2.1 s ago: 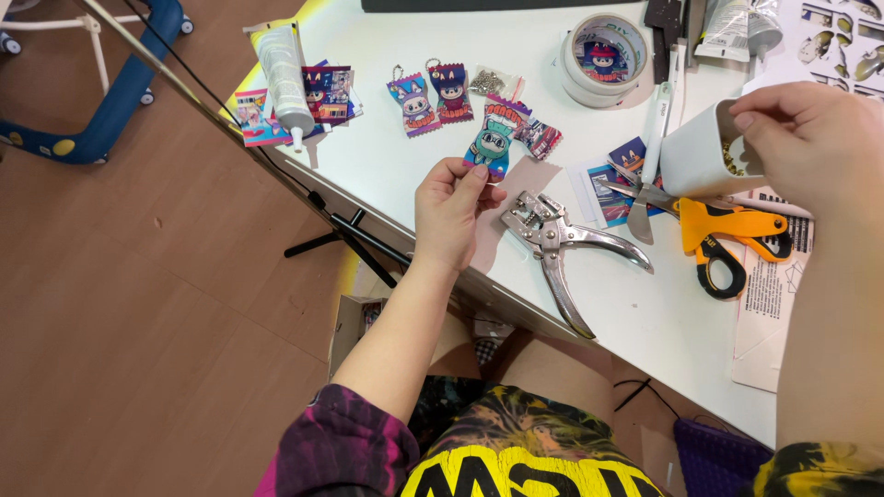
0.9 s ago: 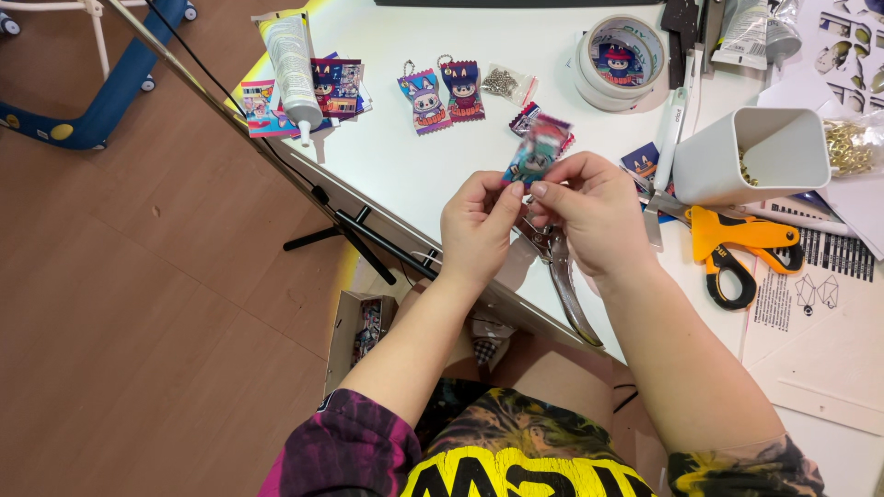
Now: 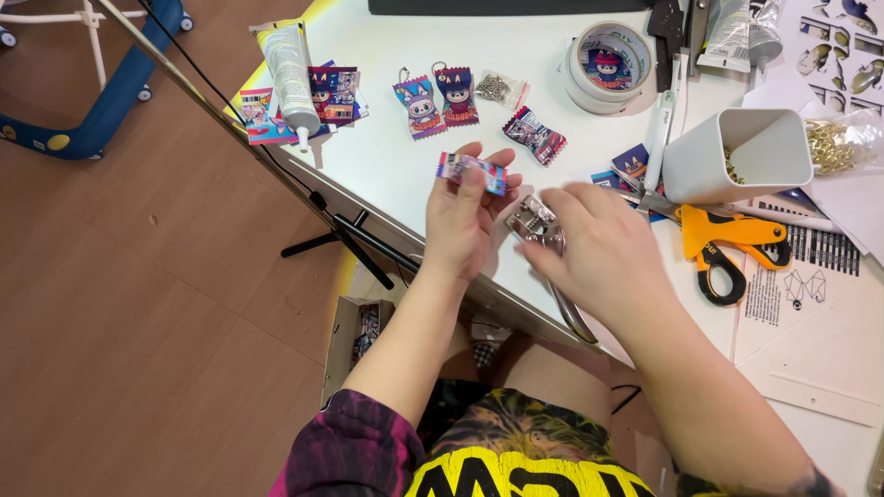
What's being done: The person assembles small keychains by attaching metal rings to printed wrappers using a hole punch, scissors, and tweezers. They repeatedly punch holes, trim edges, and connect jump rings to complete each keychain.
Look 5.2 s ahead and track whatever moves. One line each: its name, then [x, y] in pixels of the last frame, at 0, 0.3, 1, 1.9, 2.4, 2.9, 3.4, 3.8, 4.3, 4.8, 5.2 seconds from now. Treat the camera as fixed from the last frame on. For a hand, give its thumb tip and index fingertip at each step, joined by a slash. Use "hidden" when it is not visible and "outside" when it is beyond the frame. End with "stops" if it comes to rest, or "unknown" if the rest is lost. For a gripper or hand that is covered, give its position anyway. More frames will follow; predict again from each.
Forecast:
teal candy-style printed wrapper: [471, 173] [466, 171] [494, 177] [496, 175] [493, 179] [491, 178] [492, 174] [493, 178] [499, 185] [510, 188] [535, 173]
metal hole punch pliers: [544, 232] [555, 245] [536, 275] [526, 274] [528, 269] [530, 275] [527, 275] [524, 280] [537, 291] [545, 296] [551, 278]
left hand: [477, 169]/[478, 150] [472, 174]/[466, 150] [511, 188]/[495, 155] [516, 193]/[500, 155] [510, 193]/[499, 161] [505, 187]/[498, 163] [509, 185]/[502, 169] [513, 186]/[502, 172] [517, 191]/[517, 168] [525, 197]/[532, 169] [599, 313]/[580, 285]
right hand: [524, 243]/[544, 195] [544, 324]/[583, 233] [592, 332]/[512, 273] [591, 319]/[505, 276] [594, 298]/[512, 276] [616, 313]/[514, 276] [612, 314]/[518, 278] [619, 307]/[517, 279] [636, 313]/[531, 287] [639, 326]/[550, 320] [582, 331]/[577, 257]

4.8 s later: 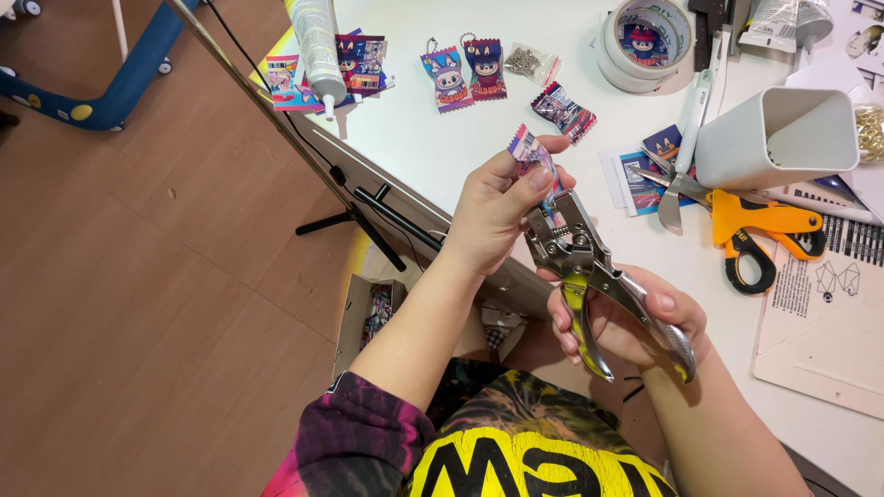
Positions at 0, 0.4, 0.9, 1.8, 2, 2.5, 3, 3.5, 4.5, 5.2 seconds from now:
teal candy-style printed wrapper: [536, 163] [561, 149] [585, 133] [629, 117] [639, 119] [657, 95] [618, 103] [583, 105] [554, 116] [556, 119]
metal hole punch pliers: [580, 258] [577, 251] [584, 238] [589, 211] [591, 196] [608, 171] [592, 198] [607, 212] [600, 217] [599, 215]
left hand: [552, 172]/[559, 145] [621, 292]/[600, 266] [608, 275]/[604, 198] [624, 268]/[609, 186] [627, 263]/[615, 187] [633, 253]/[620, 176] [560, 73]/[607, 77] [582, 100]/[591, 70] [564, 119]/[551, 66] [561, 117]/[559, 70]
right hand: [664, 304]/[573, 295] [603, 310]/[599, 237] [551, 318]/[541, 268] [565, 249]/[570, 198] [555, 251]/[573, 198] [572, 263]/[572, 205] [586, 292]/[562, 222] [704, 278]/[570, 234] [713, 281]/[557, 242] [702, 284]/[557, 239]

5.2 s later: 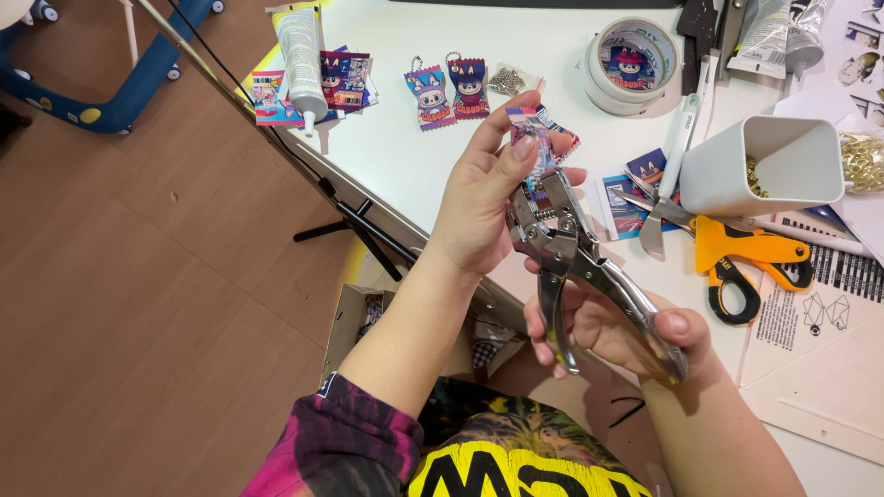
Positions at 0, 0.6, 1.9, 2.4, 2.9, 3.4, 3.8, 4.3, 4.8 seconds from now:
teal candy-style printed wrapper: [530, 144] [578, 134] [543, 144] [594, 150] [618, 153] [633, 90] [581, 132] [567, 137] [494, 109]
metal hole punch pliers: [565, 244] [560, 219] [532, 178] [588, 189] [593, 187] [595, 198] [572, 240] [573, 250] [574, 265]
left hand: [532, 143]/[536, 94] [602, 271]/[597, 199] [574, 153]/[590, 174] [661, 245]/[643, 174] [661, 190]/[656, 205] [473, 141]/[553, 108] [585, 139]/[612, 71] [570, 148]/[593, 57] [496, 101]/[499, 34]
right hand: [661, 323]/[526, 266] [550, 292]/[566, 207] [557, 215]/[609, 168] [587, 200]/[639, 172] [603, 204]/[645, 182] [577, 298]/[578, 243] [636, 358]/[518, 268] [675, 356]/[522, 271] [668, 377]/[528, 281]

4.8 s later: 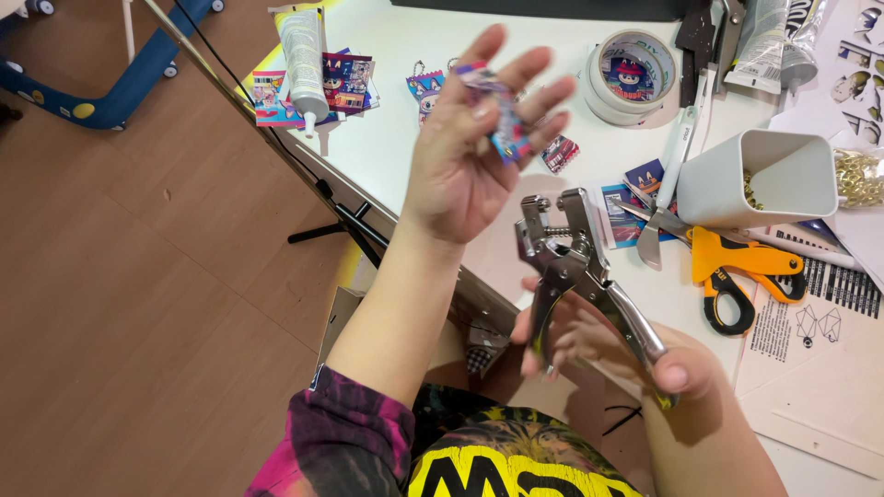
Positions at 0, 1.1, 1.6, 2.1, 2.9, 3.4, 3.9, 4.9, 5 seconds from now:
teal candy-style printed wrapper: [496, 113] [543, 273] [573, 300] [570, 289] [579, 297] [563, 292] [472, 280] [468, 292] [464, 287]
metal hole punch pliers: [573, 269] [533, 218] stops
left hand: [498, 105]/[502, 39] [557, 291]/[509, 264] [579, 333]/[534, 303] [569, 307]/[564, 252] [579, 313]/[585, 291] [569, 300]/[579, 272] [457, 247]/[476, 249] [450, 264]/[472, 255] [448, 262]/[471, 252]
right hand: [666, 382]/[526, 284] [611, 319]/[574, 289] [628, 320]/[602, 300] [612, 305]/[597, 302] [602, 288]/[610, 280] [588, 279]/[591, 281] [632, 242]/[637, 234] [714, 126]/[725, 101] [709, 130]/[727, 107]

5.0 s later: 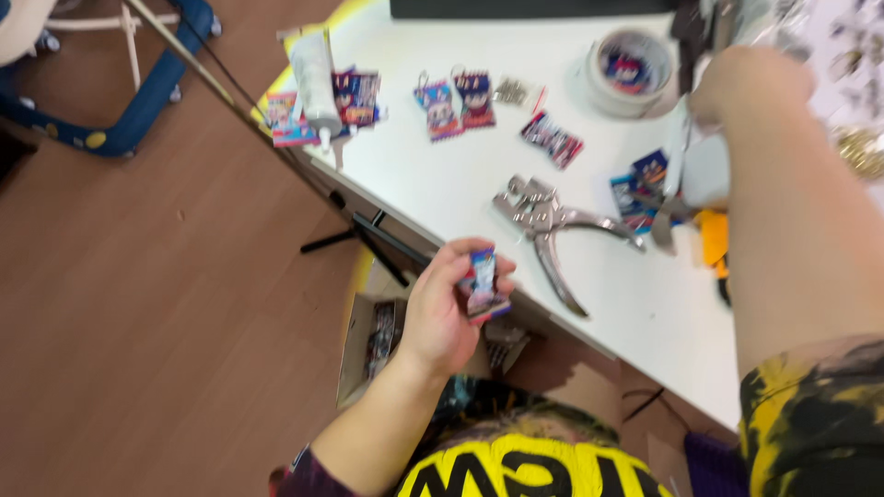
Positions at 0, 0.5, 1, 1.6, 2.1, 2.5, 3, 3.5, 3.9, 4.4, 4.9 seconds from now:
teal candy-style printed wrapper: [482, 286] [472, 301] [491, 299] [516, 266] [552, 295] [557, 289] [569, 297] [571, 304] [573, 307] [570, 303] [565, 315]
long white tweezers: hidden hidden hidden [672, 286] [709, 320] [708, 330] [706, 350] [713, 359] [715, 330] [712, 361] [752, 321]
left hand: [465, 263]/[486, 251] [451, 266]/[488, 257] [487, 272]/[518, 258] [552, 254]/[550, 236] [546, 243]/[586, 243] [535, 255]/[583, 252] [553, 264]/[597, 260] [558, 270]/[602, 273] [553, 272]/[598, 261] [550, 262]/[575, 273] [548, 251]/[578, 271]
right hand: [709, 115]/[725, 90] [726, 120]/[739, 108] unknown

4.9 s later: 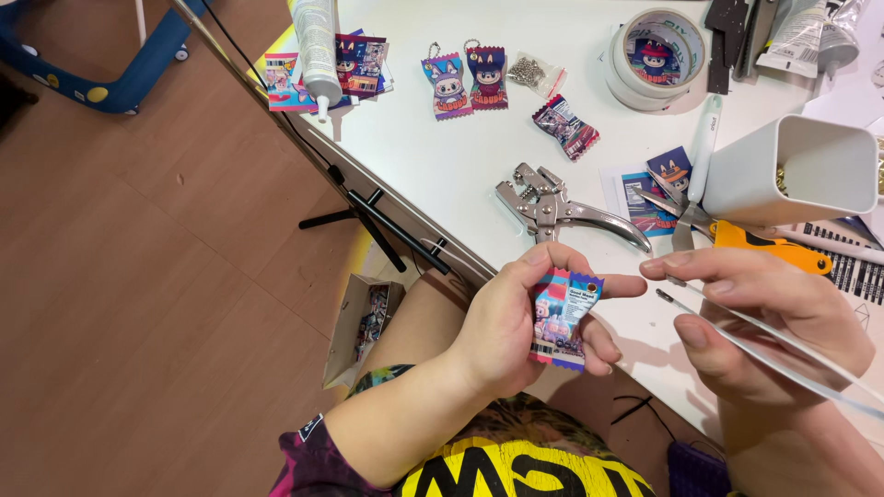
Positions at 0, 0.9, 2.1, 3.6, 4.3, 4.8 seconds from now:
teal candy-style printed wrapper: [564, 319] [573, 330] [577, 319] [475, 283] [465, 405] [512, 470]
long white tweezers: [767, 345] [703, 406] [774, 327] [675, 137] [644, 163] [644, 163]
left hand: [551, 250]/[582, 274] [569, 294]/[585, 299] [592, 298]/[591, 293] [469, 242]/[484, 251] [441, 351]/[513, 375] [486, 458]/[552, 460]
right hand: [689, 327]/[712, 298] [606, 345]/[631, 329] [666, 303]/[680, 282] [656, 180]/[675, 160] [560, 322]/[548, 285] [565, 361]/[558, 335]

